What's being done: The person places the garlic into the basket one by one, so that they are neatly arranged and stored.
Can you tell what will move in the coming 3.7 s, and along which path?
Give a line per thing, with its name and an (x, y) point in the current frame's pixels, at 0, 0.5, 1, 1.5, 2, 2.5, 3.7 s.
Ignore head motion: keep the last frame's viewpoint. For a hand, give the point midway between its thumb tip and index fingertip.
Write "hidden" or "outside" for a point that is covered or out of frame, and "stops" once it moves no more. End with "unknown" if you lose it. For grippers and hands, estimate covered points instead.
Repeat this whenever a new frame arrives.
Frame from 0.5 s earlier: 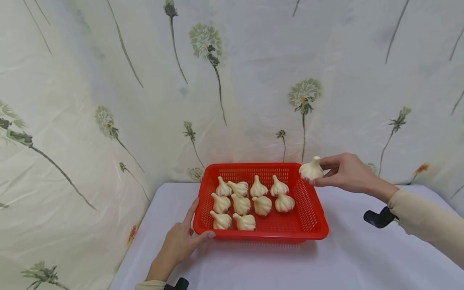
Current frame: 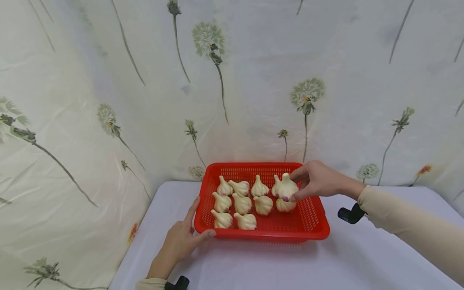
white garlic bulb: (287, 188) (271, 197) (265, 217) (264, 219) (266, 220) stops
right hand: (295, 189) (279, 197) (272, 215) stops

